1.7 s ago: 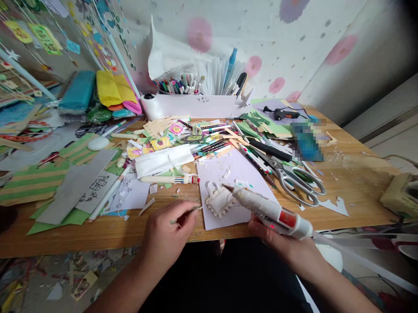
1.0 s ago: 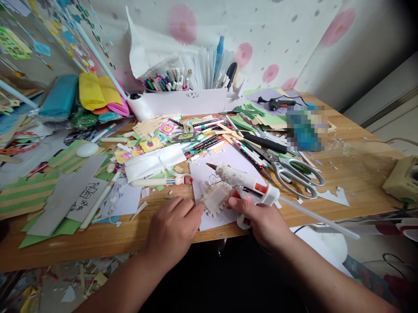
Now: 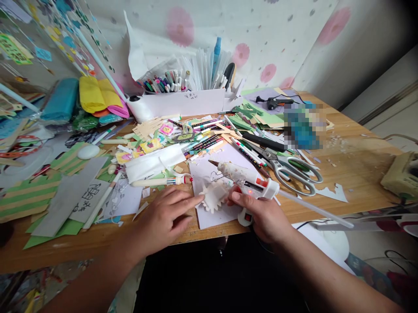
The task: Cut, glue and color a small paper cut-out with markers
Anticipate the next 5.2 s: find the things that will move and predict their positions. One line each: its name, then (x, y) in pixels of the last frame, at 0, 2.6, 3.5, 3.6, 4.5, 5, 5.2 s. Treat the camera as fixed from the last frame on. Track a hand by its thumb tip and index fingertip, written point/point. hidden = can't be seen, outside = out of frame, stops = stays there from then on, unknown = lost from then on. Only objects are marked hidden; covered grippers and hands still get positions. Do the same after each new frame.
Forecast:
white hot glue gun: (250, 183) (265, 208) (274, 200) (276, 198) (291, 184) stops
small white paper strip: hidden (205, 176) (209, 179) (212, 179) (225, 177) hidden hidden
left hand: (187, 211)/(205, 199) (206, 175)/(201, 173) (206, 179)/(206, 183) (209, 178)/(211, 181) (223, 174)/(224, 179) (224, 179)/(231, 181) (224, 180)/(232, 185)
right hand: (231, 194)/(233, 196) (242, 217)/(244, 224) (249, 211)/(253, 214) unknown

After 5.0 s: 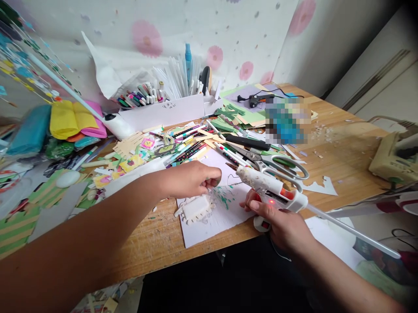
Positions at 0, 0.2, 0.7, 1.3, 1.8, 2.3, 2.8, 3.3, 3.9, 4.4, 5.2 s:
white hot glue gun: (272, 190) (272, 191) (273, 191) (274, 191) (275, 190) (277, 188) (280, 187) (259, 168) (262, 165) (240, 264) (236, 265)
small white paper strip: hidden hidden hidden hidden hidden hidden (221, 173) (222, 192) (172, 216) (166, 227) (169, 231)
left hand: (206, 191)/(213, 192) (206, 192)/(214, 196) (204, 184)/(210, 186) (196, 197)/(207, 197) (208, 177)/(209, 179) (213, 177)/(215, 179) (218, 176)/(216, 178) (221, 196)/(218, 197) (173, 220)/(169, 217) (165, 230)/(166, 232) (171, 235)/(170, 234)
right hand: (248, 200)/(251, 205) (248, 201)/(251, 204) (249, 201)/(251, 206) (249, 201)/(253, 207) (251, 200)/(253, 206) (254, 201)/(256, 205) (255, 198)/(256, 200) (226, 188)/(233, 183) (236, 180)/(240, 176) (213, 278)/(225, 281) (216, 269)/(228, 281)

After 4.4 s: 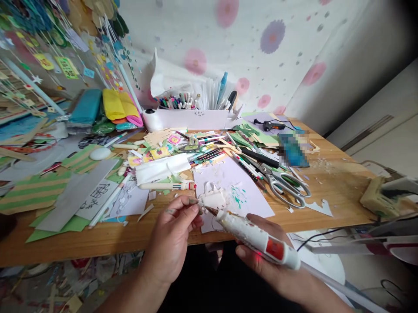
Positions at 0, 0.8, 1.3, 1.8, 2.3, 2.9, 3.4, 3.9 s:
white hot glue gun: (260, 240) (255, 243) (255, 239) (263, 219) (269, 203) (270, 205) (292, 199) (301, 198)
left hand: (202, 204)/(198, 208) (202, 210)/(200, 211) (195, 212)/(196, 212) (196, 207)/(202, 210) (198, 210)/(205, 212) (197, 217)/(208, 208) (195, 194)/(199, 194) (239, 182)/(234, 180)

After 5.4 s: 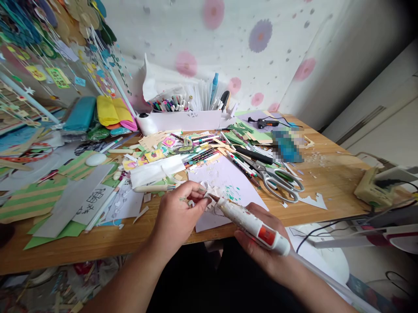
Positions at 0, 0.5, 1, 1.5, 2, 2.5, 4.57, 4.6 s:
white hot glue gun: (256, 228) (258, 228) (261, 230) (273, 215) (283, 203) (285, 203) (341, 167) (342, 167)
left hand: (206, 199)/(205, 195) (207, 201)/(206, 194) (208, 197)/(209, 198) (209, 197)/(213, 202) (213, 198)/(215, 207) (220, 199)/(220, 202) (177, 210)/(181, 203) (179, 210)/(183, 203)

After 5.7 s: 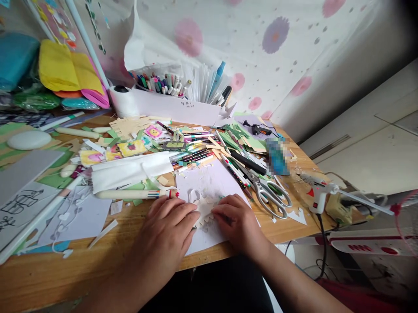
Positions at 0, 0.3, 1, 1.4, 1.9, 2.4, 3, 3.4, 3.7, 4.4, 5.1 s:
zigzag paper cut-out with strawberry drawing: (205, 212) (206, 211) (196, 222) (209, 264) outside hidden hidden hidden outside outside (230, 286)
left hand: (193, 223)/(202, 218) (193, 221)/(203, 217) (193, 228)/(192, 199) (216, 251)/(201, 239) outside outside unknown
right hand: (217, 212)/(209, 215) (219, 213)/(209, 218) (217, 217)/(215, 220) (241, 253)/(239, 254) outside unknown

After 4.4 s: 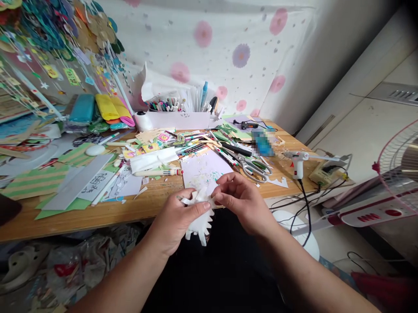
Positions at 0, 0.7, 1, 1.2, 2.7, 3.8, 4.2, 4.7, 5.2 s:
zigzag paper cut-out with strawberry drawing: (201, 217) (206, 193) (212, 188) (201, 186) (202, 165) (202, 165) (201, 166) (199, 168) (202, 164)
left hand: (214, 203)/(211, 197) (205, 194)/(196, 189) (203, 205)/(206, 187) (198, 184)/(199, 183) (193, 168)/(192, 174) (189, 171)/(189, 176) (189, 172)/(184, 181) (188, 174)/(178, 183) (187, 170)/(191, 171)
right hand: (212, 197)/(219, 187) (210, 199)/(219, 176) (221, 198)/(219, 184) (215, 206)/(210, 195) (210, 157)/(214, 153) (209, 163)/(215, 154) (208, 163)/(215, 153) (206, 167)/(215, 156) (210, 160)/(214, 156)

